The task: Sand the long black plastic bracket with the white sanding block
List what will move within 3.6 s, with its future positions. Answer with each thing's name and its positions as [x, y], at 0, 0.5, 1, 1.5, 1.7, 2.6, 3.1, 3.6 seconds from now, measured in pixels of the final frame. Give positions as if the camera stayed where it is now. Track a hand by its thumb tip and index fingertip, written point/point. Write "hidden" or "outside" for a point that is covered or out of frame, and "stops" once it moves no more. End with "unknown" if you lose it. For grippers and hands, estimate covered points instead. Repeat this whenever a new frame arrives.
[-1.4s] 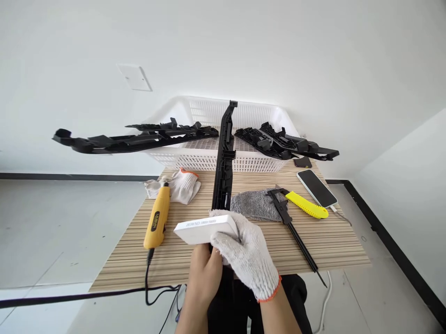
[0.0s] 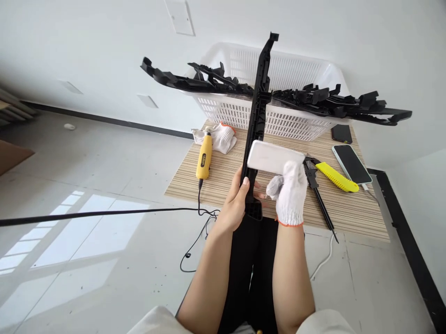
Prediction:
long black plastic bracket: [256, 125] [265, 130] [274, 132] [270, 130] [269, 125] [260, 119] [258, 118] [265, 114]
white sanding block with grey-green face: [276, 159] [269, 180] [289, 120] [270, 122] [264, 123] [257, 126] [254, 125] [269, 124]
left hand: [250, 178]/[252, 170] [272, 205]/[272, 191] [269, 194]/[265, 181] [267, 193]/[261, 182] [265, 192]/[259, 180] [266, 189]/[255, 187] [265, 189]/[252, 187] [267, 186]/[254, 184]
right hand: [286, 160]/[278, 166] [280, 175]/[278, 183] [293, 134]/[290, 128] [269, 137]/[272, 124] [264, 138]/[264, 123] [261, 134]/[253, 122] [257, 136]/[249, 124] [270, 136]/[260, 124]

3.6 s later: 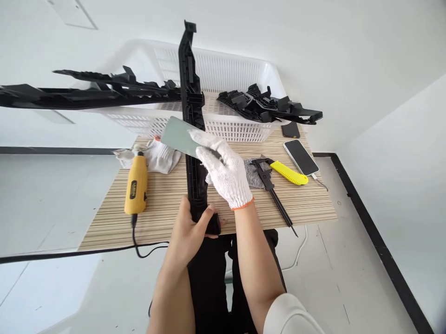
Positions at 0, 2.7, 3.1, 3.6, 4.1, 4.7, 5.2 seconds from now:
long black plastic bracket: [194, 125] [209, 127] [181, 141] [180, 140] [180, 139] [180, 126] [180, 126]
white sanding block with grey-green face: [190, 140] hidden [184, 161] [168, 158] [163, 167] [180, 157] [189, 159]
left hand: [216, 203]/[204, 203] [223, 184]/[233, 176] [202, 184]/[205, 190] unknown

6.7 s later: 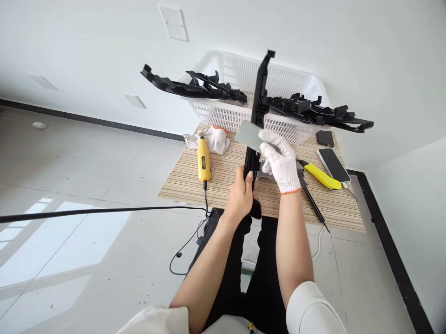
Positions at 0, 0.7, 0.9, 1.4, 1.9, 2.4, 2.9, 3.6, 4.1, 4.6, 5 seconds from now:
long black plastic bracket: [256, 130] [256, 133] [256, 133] [257, 135] [263, 132] [264, 135] [267, 133] [264, 128] [259, 134] [255, 134] [255, 138]
white sanding block with grey-green face: [257, 138] [253, 133] [248, 131] [249, 132] [259, 130] [265, 133] [270, 131] [263, 133] [246, 158] [246, 155] [245, 164]
right hand: [258, 149]/[254, 139] [258, 139]/[254, 133] [255, 133]/[251, 126] [254, 135]/[248, 127] [264, 134]/[255, 126] [267, 135]/[259, 129] [271, 136]/[261, 129] [266, 136]/[259, 129] [253, 162]/[244, 152] stops

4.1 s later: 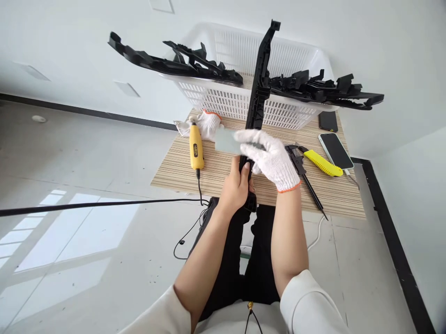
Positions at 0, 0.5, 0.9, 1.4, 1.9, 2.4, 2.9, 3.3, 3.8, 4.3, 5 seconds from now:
long black plastic bracket: [254, 116] [249, 117] [250, 120] [252, 120] [252, 115] [241, 112] [241, 111] [246, 106] [255, 107] [243, 110] [244, 97]
white sanding block with grey-green face: [238, 142] [237, 138] [237, 149] [245, 140] [244, 133] [235, 138] [233, 141] [244, 119] [247, 127] [254, 112] [258, 151]
left hand: [249, 164]/[250, 160] [245, 163]/[246, 164] [247, 164]/[247, 169] [248, 164]/[247, 173] [248, 168]/[245, 175] [245, 165]/[244, 172] [252, 182]/[241, 157] [245, 183]/[241, 154] [247, 182]/[242, 153] [261, 207]/[248, 159] [247, 176]/[237, 153]
right hand: [245, 146]/[236, 135] [244, 145]/[236, 135] [243, 147]/[235, 138] [251, 148]/[243, 137] [249, 147]/[244, 131] [242, 147]/[238, 130] [239, 147]/[235, 132] [248, 136]/[246, 123] [255, 141]/[252, 129] [258, 125]/[263, 108] [268, 154]/[260, 167]

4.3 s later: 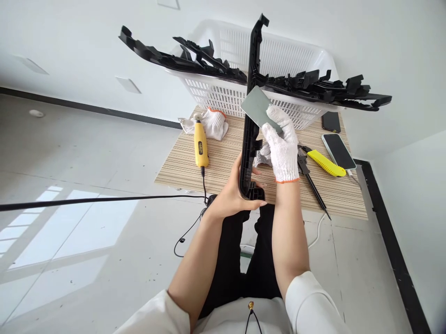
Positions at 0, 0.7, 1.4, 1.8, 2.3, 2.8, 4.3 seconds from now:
long black plastic bracket: [251, 109] [252, 96] [276, 100] [262, 97] [267, 97] [266, 99] [271, 99]
white sanding block with grey-green face: [261, 111] [265, 150] [247, 149] [247, 153] [253, 155] [252, 156] [246, 163]
left hand: [267, 205]/[255, 158] [253, 174]/[242, 152] [258, 177]/[252, 174] [260, 184]/[256, 175] [260, 187]/[255, 178] [260, 187]/[256, 178] [261, 189]/[256, 171]
right hand: [265, 124]/[270, 108] [275, 153]/[265, 166] [253, 149]/[253, 159] [254, 150]/[259, 164] [257, 147]/[258, 164] [256, 148]/[264, 166] [252, 156]/[254, 166]

